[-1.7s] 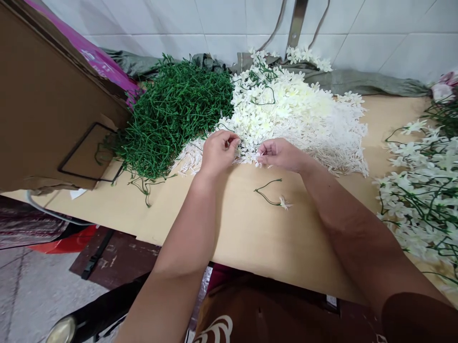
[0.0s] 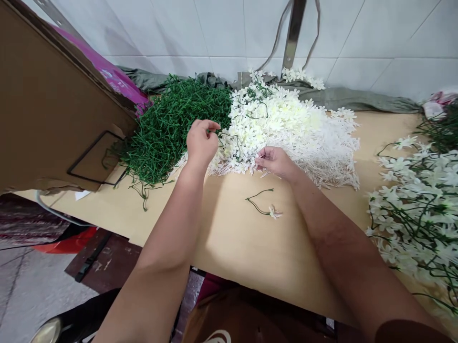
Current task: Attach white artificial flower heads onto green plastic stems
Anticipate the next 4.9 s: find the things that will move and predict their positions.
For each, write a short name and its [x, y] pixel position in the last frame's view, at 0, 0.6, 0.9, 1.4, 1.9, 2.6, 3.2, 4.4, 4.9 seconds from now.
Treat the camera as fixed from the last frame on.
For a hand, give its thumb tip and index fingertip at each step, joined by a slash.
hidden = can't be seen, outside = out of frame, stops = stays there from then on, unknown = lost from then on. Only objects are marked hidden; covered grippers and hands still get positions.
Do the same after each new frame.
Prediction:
white flower head: [217, 137] [221, 144] [215, 143] [209, 142] [215, 144] [241, 153] [241, 156] hidden hidden
left hand: [214, 136]/[221, 132] [217, 145]/[219, 140] [210, 143]/[211, 141] [209, 144]/[208, 140] [215, 144]/[216, 148] [242, 153]/[240, 159] [242, 154]/[235, 158] [238, 147]/[235, 146] [225, 144]/[216, 140]
right hand: [248, 163]/[259, 160] [248, 163]/[259, 160] [249, 163]/[258, 161] [248, 164]/[258, 161] [247, 160]/[256, 158] [234, 155]/[247, 161] [235, 156]/[247, 161] [253, 151]/[254, 149] [264, 160]/[256, 155]

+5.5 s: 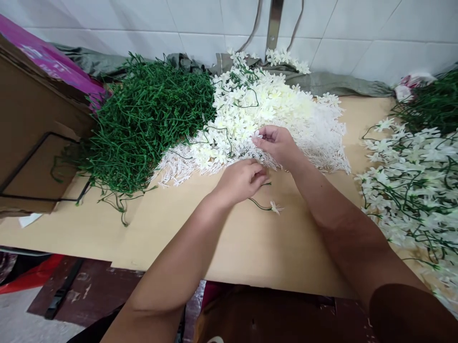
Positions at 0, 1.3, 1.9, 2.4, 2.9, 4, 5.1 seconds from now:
forked green stem with a white blossom: [260, 203] [260, 203] [260, 203] [259, 201] [238, 169] [228, 176] [228, 175]
white flower head: hidden [242, 150] [242, 150] [257, 142] [251, 148] [243, 156] [248, 153]
left hand: [265, 175]/[262, 179] [241, 149]/[235, 153] [245, 148]/[236, 153] [265, 182]/[265, 185] [245, 152]/[241, 152] [243, 156]/[238, 161] [246, 154]/[241, 159]
right hand: [249, 140]/[256, 142] [243, 152]/[247, 148] [235, 154]/[247, 148] [253, 141]/[258, 141] [248, 149]/[252, 148] [235, 161]/[246, 155] [247, 155]/[251, 154]

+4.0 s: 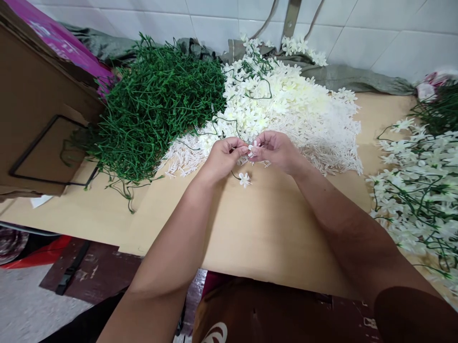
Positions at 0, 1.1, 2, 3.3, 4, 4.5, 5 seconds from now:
forked green stem with a white blossom: [238, 169] [238, 168] [241, 169] [243, 169] [249, 166] [248, 169] [247, 153]
left hand: [251, 150]/[246, 154] [255, 148]/[250, 152] [251, 152]/[249, 158] [251, 156]/[249, 158] [264, 142]/[252, 157] [264, 149]/[250, 162] [247, 131]/[250, 147]
right hand: [245, 154]/[255, 148] [258, 148]/[261, 148] [249, 149]/[259, 153] [253, 156]/[259, 155] [259, 149]/[261, 150] [257, 155]/[258, 155] unknown

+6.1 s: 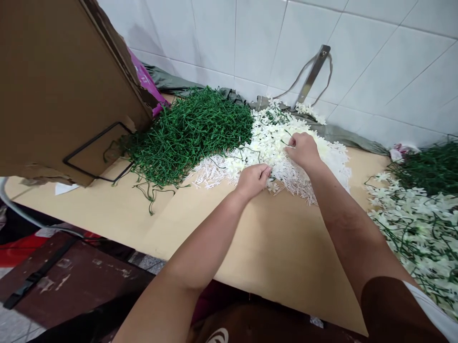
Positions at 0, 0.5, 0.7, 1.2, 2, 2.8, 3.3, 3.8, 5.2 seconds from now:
forked green plastic stem: [286, 140] [282, 156] [278, 165] [268, 175] [268, 226] stops
left hand: [271, 168]/[267, 180] [272, 166]/[272, 159] [274, 166]/[274, 164] [271, 167]/[274, 168] [275, 164]/[270, 169] [268, 165]/[266, 166] [265, 179]/[264, 181] [263, 175]/[261, 175] [275, 169]/[265, 169]
right hand: [286, 149]/[287, 147] [277, 159]/[281, 160] [273, 163]/[276, 166] [271, 173]/[275, 180] [267, 172]/[275, 176] [295, 154]/[301, 160] [277, 169]/[280, 163] [271, 174]/[275, 176] [267, 170]/[272, 174]

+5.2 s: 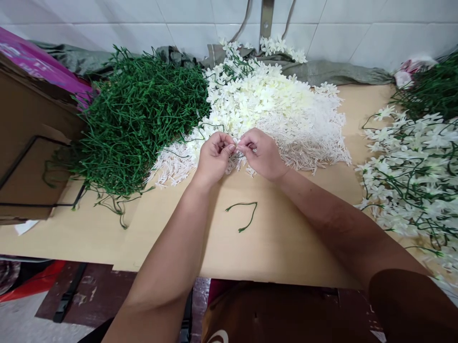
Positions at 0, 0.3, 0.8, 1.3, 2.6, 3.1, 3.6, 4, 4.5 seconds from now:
forked green plastic stem: [252, 207] [252, 207] [252, 207] [252, 207] [243, 156] [239, 151] [235, 158] [233, 160] [228, 170]
white flower head: [235, 146] [239, 142] [238, 145] [237, 142] [243, 139] [247, 140] [244, 141] [240, 144] [239, 149]
right hand: [235, 145]/[242, 149] [238, 142]/[244, 144] [235, 144]/[242, 145] [229, 148]/[239, 138] [236, 146]/[247, 141] [243, 140]/[249, 142] [240, 142]/[249, 141] [235, 146]/[246, 142] [232, 157]/[244, 148]

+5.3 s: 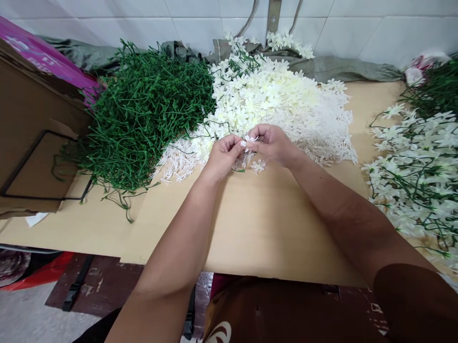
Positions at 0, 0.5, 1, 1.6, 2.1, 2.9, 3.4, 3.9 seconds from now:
forked green plastic stem: [236, 164] [238, 162] [227, 168] [251, 211] stops
white flower head: [246, 142] [247, 143] [247, 144] [252, 182] stops
white flower head: hidden hidden hidden hidden [256, 165] [241, 140] stops
left hand: [253, 140]/[242, 149] [255, 142]/[242, 156] [241, 128]/[234, 152] [235, 131]/[230, 146] [254, 161]/[255, 159] [246, 138]/[240, 137] [246, 139]/[242, 139] [249, 140]/[245, 140]
right hand: [241, 148]/[251, 141] [241, 151]/[250, 144] [239, 155]/[250, 147] [255, 157]/[251, 157] [257, 142]/[258, 144] [256, 137]/[257, 134] [246, 137]/[247, 138] [246, 140]/[249, 142]

